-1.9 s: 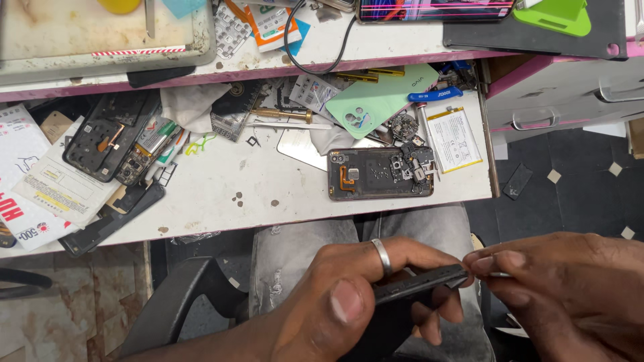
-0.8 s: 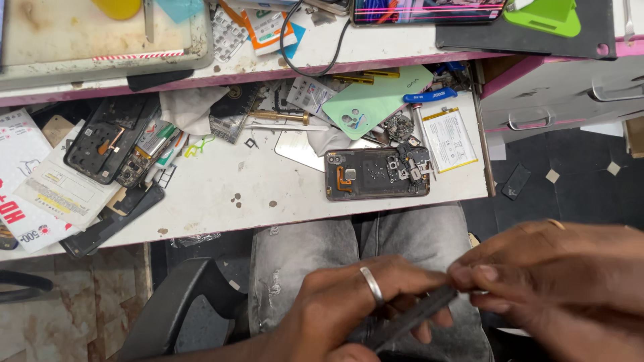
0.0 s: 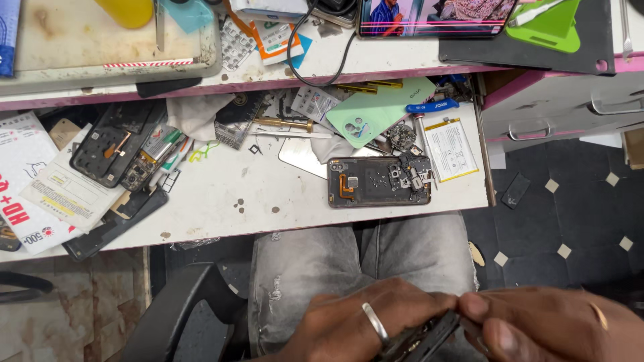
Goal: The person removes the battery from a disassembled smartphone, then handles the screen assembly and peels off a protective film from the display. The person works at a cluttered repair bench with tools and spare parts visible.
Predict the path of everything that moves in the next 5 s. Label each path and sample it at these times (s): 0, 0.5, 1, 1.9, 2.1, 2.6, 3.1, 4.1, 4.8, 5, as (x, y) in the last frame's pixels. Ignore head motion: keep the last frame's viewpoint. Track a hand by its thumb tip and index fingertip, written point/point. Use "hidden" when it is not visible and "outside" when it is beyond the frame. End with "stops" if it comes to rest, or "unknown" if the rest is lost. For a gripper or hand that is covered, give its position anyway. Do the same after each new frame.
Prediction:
black smartphone with cracked screen: (423, 343) (438, 356) (404, 321) (368, 292) (369, 297) (366, 295) (364, 294) (365, 289) (377, 302) (379, 307)
thin metal pry blade: (475, 337) (494, 347) (468, 293) (431, 232) (431, 244) (416, 245) (412, 242) (418, 254) (434, 272) (434, 281)
left hand: (427, 333)/(439, 296) outside/(448, 330) (352, 286)/(441, 302) (327, 191)/(407, 227) (339, 190)/(416, 246) (318, 197)/(412, 221) (313, 197)/(403, 218) (326, 182)/(413, 234) (327, 215)/(426, 252) (328, 219)/(428, 264)
right hand: (484, 324)/(470, 298) (505, 356)/(490, 327) (487, 298)/(496, 294) (443, 251)/(440, 228) (446, 257)/(435, 239) (425, 259)/(420, 234) (419, 260)/(410, 233) (421, 275)/(421, 246) (416, 287)/(426, 277) (416, 293)/(429, 283)

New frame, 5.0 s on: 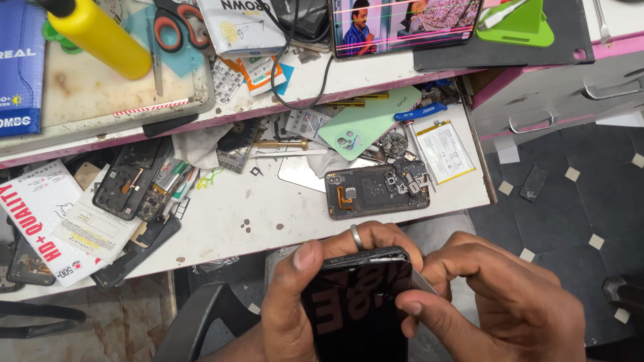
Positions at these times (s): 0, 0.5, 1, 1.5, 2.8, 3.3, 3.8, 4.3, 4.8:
black smartphone with cracked screen: (360, 314) (359, 313) (350, 299) (338, 279) (356, 302) (362, 310) (363, 319) (357, 314) (365, 315)
thin metal pry blade: (422, 285) (422, 282) (409, 253) (396, 235) (436, 257) (450, 276) (466, 312) (460, 293) (441, 273)
left hand: (302, 235)/(410, 269) (307, 230)/(415, 271) (317, 212)/(395, 238) (312, 185)/(380, 218) (324, 259)/(412, 275) (317, 274)/(418, 291) (298, 318)/(407, 290) (309, 275)/(417, 289) (330, 242)/(402, 282)
right hand: (405, 297)/(416, 287) (408, 292)/(420, 286) (408, 269)/(411, 258) (412, 242)/(398, 225) (465, 254)/(452, 235) (474, 266)/(463, 259) (481, 319)/(496, 293) (481, 312)/(477, 282) (470, 291)/(446, 274)

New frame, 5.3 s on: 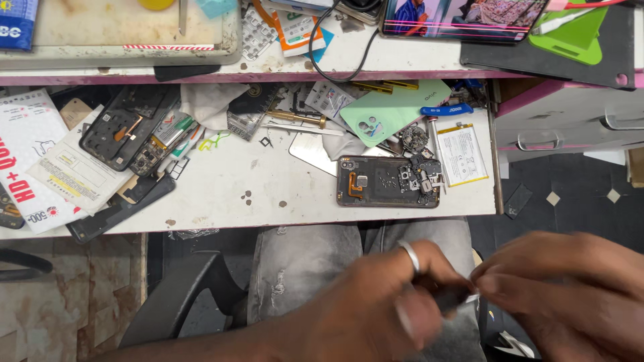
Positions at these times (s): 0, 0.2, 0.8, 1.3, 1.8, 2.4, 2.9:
black smartphone with cracked screen: (443, 302) (431, 310) (416, 330) (424, 340) (419, 346) outside (442, 356)
thin metal pry blade: (472, 297) (479, 288) (517, 318) (474, 338) (462, 331) outside hidden
left hand: (419, 304)/(455, 298) (409, 283)/(460, 299) (352, 302)/(459, 313) (376, 338)/(464, 304) (433, 351)/(445, 303) outside/(451, 355) outside/(457, 322)
right hand: (479, 300)/(484, 282) (501, 300)/(490, 277) (537, 328)/(541, 304) (503, 340)/(483, 293) (494, 331)/(479, 297) (498, 360)/(498, 339) (465, 349)/(491, 337)

